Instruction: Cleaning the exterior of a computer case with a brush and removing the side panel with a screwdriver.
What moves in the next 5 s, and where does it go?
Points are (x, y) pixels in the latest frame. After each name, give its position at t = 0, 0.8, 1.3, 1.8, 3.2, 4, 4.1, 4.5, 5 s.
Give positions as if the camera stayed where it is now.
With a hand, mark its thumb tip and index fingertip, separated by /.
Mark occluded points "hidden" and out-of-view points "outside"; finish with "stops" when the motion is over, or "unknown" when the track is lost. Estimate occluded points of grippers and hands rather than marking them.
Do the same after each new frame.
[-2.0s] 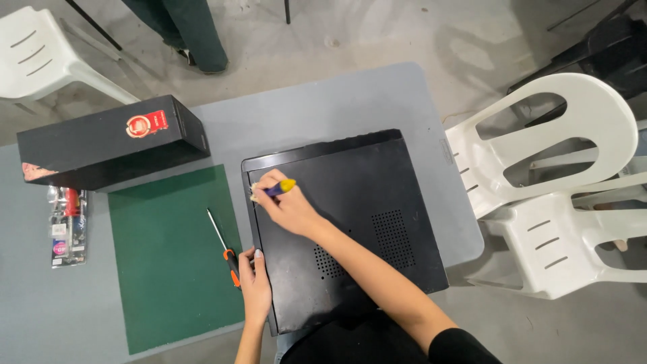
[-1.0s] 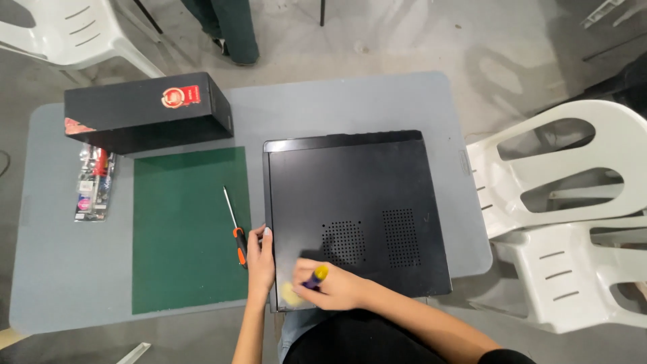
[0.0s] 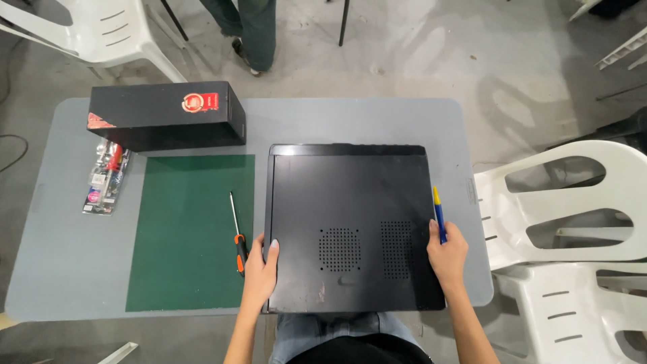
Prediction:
blue and yellow paintbrush: (441, 224) (282, 272) (150, 221) (229, 233) stops
orange and black screwdriver: (239, 235) (239, 235) (235, 234) (246, 292) (409, 362) stops
black computer case: (353, 227) (342, 213) stops
black vented side panel: (355, 232) (345, 217) stops
left hand: (273, 242)/(267, 233) (246, 265)/(241, 285) (140, 250)/(163, 261) (228, 253)/(230, 260) (430, 259)/(438, 247) (428, 259)/(430, 250) stops
right hand: (433, 223)/(440, 243) (285, 277)/(272, 261) (215, 262)/(233, 236) (248, 314)/(253, 291) outside/(402, 362) outside/(398, 362) outside/(398, 362) outside outside

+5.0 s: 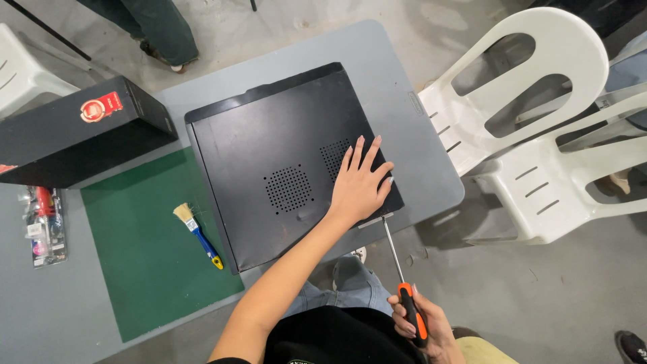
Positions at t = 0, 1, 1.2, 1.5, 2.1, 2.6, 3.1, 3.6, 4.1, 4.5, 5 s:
left hand: (389, 178)/(389, 169) (390, 178)/(390, 168) (388, 178)/(387, 168) (387, 178)/(387, 169) (389, 180)/(389, 168) (389, 180)/(389, 169) (390, 180)/(389, 170) (386, 212)/(387, 212) (392, 226)/(395, 232) (384, 226)/(395, 225) (387, 220)/(393, 219)
right hand: (413, 286)/(391, 301) (414, 291)/(402, 298) (417, 295)/(403, 296) (401, 292)/(411, 293) (426, 293)/(406, 301) (405, 286)/(405, 293) (399, 294)/(413, 298) (416, 285)/(397, 291) (403, 288)/(408, 284) (411, 296)/(394, 297) (421, 292)/(403, 288)

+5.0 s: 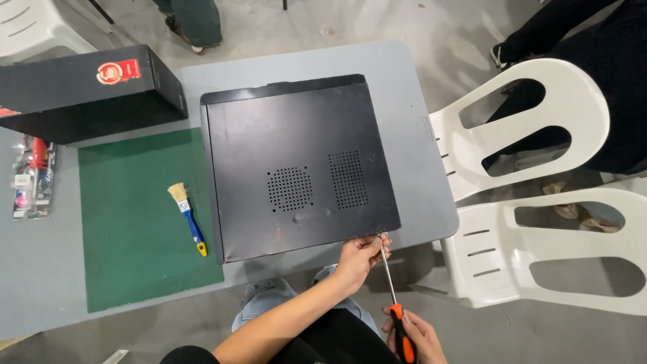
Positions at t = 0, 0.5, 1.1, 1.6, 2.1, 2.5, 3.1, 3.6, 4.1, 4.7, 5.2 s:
orange and black screwdriver: (394, 302) (392, 301) (404, 316) (413, 204) (317, 205) (325, 202) (329, 204) (317, 205) (424, 195) (407, 187) (417, 184)
left hand: (382, 239)/(388, 240) (382, 238)/(390, 239) (381, 244)/(392, 248) (315, 254)/(312, 236) (149, 225)/(141, 209) (102, 179)/(104, 171) (106, 160)/(106, 156) (120, 180)/(106, 170) (210, 185)/(207, 181) (215, 188)/(209, 183) (219, 185)/(212, 182)
right hand: (403, 317)/(385, 311) (384, 318)/(393, 298) (398, 332)/(404, 319) (395, 219)/(392, 221) (304, 220)/(302, 221) (310, 213)/(310, 212) (316, 212)/(316, 212) (299, 216)/(302, 212) (403, 194)/(402, 214) (386, 193)/(389, 200) (398, 188)/(399, 196)

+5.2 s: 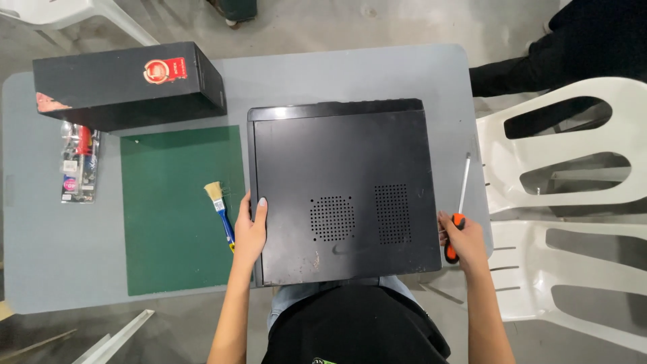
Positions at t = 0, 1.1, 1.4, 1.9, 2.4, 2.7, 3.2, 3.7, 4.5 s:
blue and yellow paintbrush: (222, 215) (222, 215) (222, 215) (222, 215) (222, 215) (222, 215) (222, 215) (223, 216) (345, 238)
black vented side panel: (346, 196) (345, 196) (345, 199) (349, 194) (327, 127) (341, 192) (345, 199) (349, 194) (349, 194)
left hand: (262, 198)/(253, 190) (335, 275)/(325, 228) (332, 280)/(341, 252) (292, 218)/(295, 228) (262, 49)/(252, 52) (295, 105)/(288, 109) (279, 116)/(282, 106) (240, 219)/(214, 217) (346, 242)/(352, 241)
right hand: (439, 214)/(438, 221) (438, 210)/(425, 205) (433, 216)/(430, 199) (467, 225)/(445, 211) (477, 233)/(461, 208) (452, 232)/(439, 237) (441, 237)/(433, 245) (478, 220)/(468, 233) (344, 273)/(331, 239)

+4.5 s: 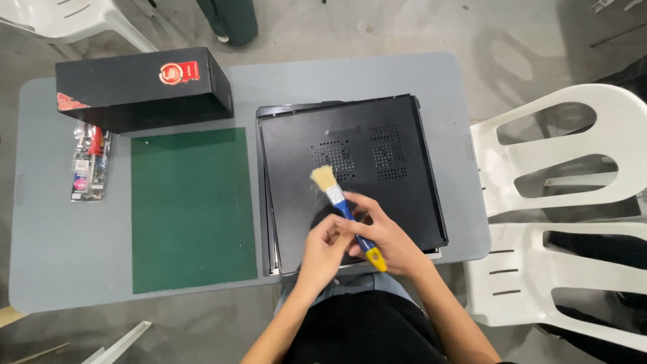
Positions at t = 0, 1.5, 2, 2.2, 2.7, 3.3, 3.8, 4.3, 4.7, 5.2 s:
blue and yellow paintbrush: (349, 218) (447, 208) (348, 204) (341, 178) (288, 158) (417, 102) (304, 139) (406, 127) (320, 185) (396, 162)
black vented side panel: (352, 183) (356, 175) (365, 178) (367, 179) (370, 179) (361, 180) stops
left hand: (349, 224)/(355, 224) (285, 222)/(292, 228) (289, 226)/(296, 227) (287, 226)/(295, 225) (291, 229)/(295, 225) (288, 234)/(288, 226) stops
right hand: (349, 251)/(336, 220) (435, 187)/(413, 200) (322, 198)/(331, 202) (324, 169)/(334, 176) (281, 169)/(296, 173) (423, 93)/(426, 111) (294, 134)/(305, 150) (404, 119)/(403, 127) (309, 174)/(312, 185) (380, 146)/(383, 165)

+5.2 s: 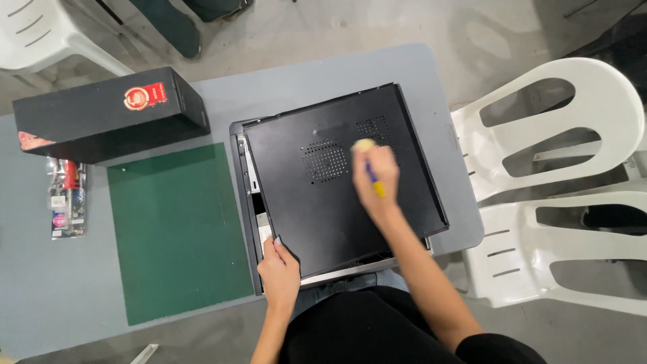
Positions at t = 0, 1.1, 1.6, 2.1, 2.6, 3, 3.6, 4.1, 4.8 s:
blue and yellow paintbrush: (371, 171) (337, 264) (401, 236) (426, 232) (419, 135) (404, 110) (414, 152) (324, 205) (320, 188)
left hand: (277, 246)/(276, 238) (278, 241)/(281, 239) (278, 243)/(278, 236) (278, 243)/(279, 237) (279, 243)/(285, 249) (278, 242)/(282, 243) (279, 242)/(283, 243) (279, 240)/(285, 244) (281, 242)/(277, 236)
right hand: (359, 149)/(365, 168) (316, 244)/(328, 257) (381, 212)/(385, 226) (407, 226)/(422, 239) (407, 121)/(424, 134) (381, 105)/(395, 114) (387, 141)/(397, 154) (303, 197)/(312, 204) (296, 184)/(298, 180)

